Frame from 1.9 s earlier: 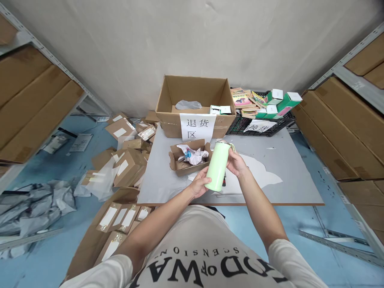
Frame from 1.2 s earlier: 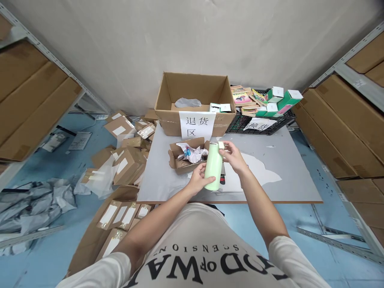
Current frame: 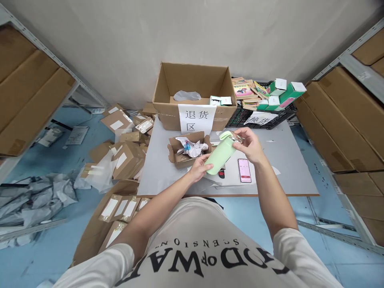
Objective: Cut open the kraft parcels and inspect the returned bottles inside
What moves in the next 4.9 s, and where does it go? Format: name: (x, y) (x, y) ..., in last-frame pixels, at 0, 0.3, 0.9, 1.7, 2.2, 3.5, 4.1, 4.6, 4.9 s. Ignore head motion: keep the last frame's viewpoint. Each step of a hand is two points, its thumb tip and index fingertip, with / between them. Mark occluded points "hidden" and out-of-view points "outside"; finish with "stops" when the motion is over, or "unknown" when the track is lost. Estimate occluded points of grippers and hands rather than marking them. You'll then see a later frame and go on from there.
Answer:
light green bottle: (220, 154) (231, 151) (223, 159) (215, 163) (214, 164) (217, 163) (217, 163) (217, 163) hidden
left hand: (214, 166)/(214, 155) (213, 169)/(213, 162) (211, 172)/(217, 170) (209, 175)/(215, 171) (214, 172)/(214, 171) (212, 171)/(216, 163) (212, 170)/(217, 162) (211, 170)/(213, 164) (212, 169)/(213, 163)
right hand: (234, 145)/(236, 134) (244, 149)/(251, 138) (232, 163)/(237, 152) (219, 168)/(214, 155) (215, 171)/(218, 162) (217, 174)/(216, 163) (224, 152)/(225, 142) (225, 150)/(222, 149) (223, 165)/(219, 160)

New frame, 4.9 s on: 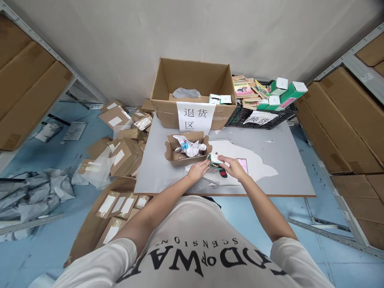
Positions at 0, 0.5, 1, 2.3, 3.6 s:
green and white product box: (215, 162) (215, 162) (215, 162) (209, 69) (189, 101)
left hand: (209, 168)/(211, 162) (210, 169)/(212, 164) (208, 170)/(213, 166) (187, 164)/(187, 156) (184, 167)/(184, 160)
right hand: (221, 165)/(216, 160) (220, 171)/(214, 163) (215, 173)/(214, 162) (214, 69)/(219, 57) (193, 107)/(191, 102)

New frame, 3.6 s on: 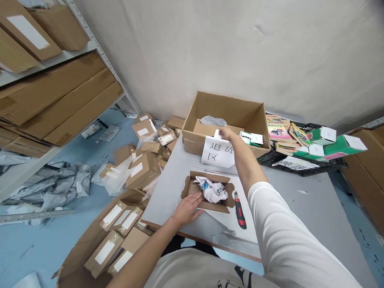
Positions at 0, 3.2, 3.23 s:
open kraft box with crumpled paper: (208, 192) (149, 147) (149, 146)
left hand: (203, 212)/(203, 201) (118, 162)/(130, 160) (118, 161)/(130, 160)
right hand: (222, 142)/(220, 136) (163, 149)/(169, 145) (163, 150)/(169, 146)

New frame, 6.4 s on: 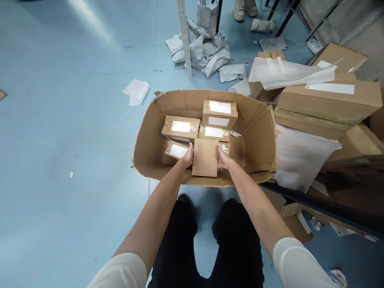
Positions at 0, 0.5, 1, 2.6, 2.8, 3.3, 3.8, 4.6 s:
sealed kraft parcel with white labels: (205, 158) (209, 137) hidden hidden hidden hidden hidden hidden
left hand: (190, 143)/(203, 149) (180, 109)/(200, 121) unknown
right hand: (220, 145)/(211, 152) (239, 108)/(221, 130) unknown

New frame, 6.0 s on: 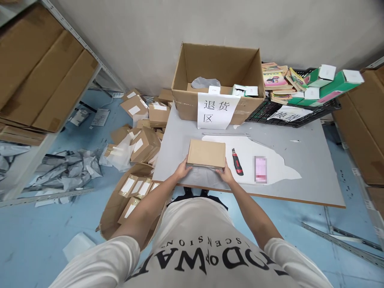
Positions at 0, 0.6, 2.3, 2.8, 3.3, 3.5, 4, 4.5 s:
left hand: (194, 168)/(191, 155) (191, 164)/(191, 155) (189, 153)/(192, 158) (192, 164)/(187, 154) (193, 165)/(191, 154) (193, 165)/(191, 154) (192, 154)/(192, 147) (193, 155)/(191, 153)

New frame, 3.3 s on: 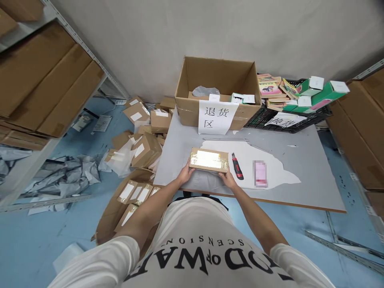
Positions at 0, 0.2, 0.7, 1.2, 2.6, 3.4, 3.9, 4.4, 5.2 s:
left hand: (194, 169)/(192, 158) (194, 168)/(192, 158) (193, 157)/(193, 151) (194, 159)/(192, 157) unknown
right hand: (219, 172)/(224, 162) (219, 172)/(224, 161) (225, 163)/(225, 159) (222, 161)/(226, 169) (221, 183)/(230, 167) (227, 159)/(227, 163) (224, 159)/(227, 167) (229, 157)/(227, 164) (235, 172)/(237, 164)

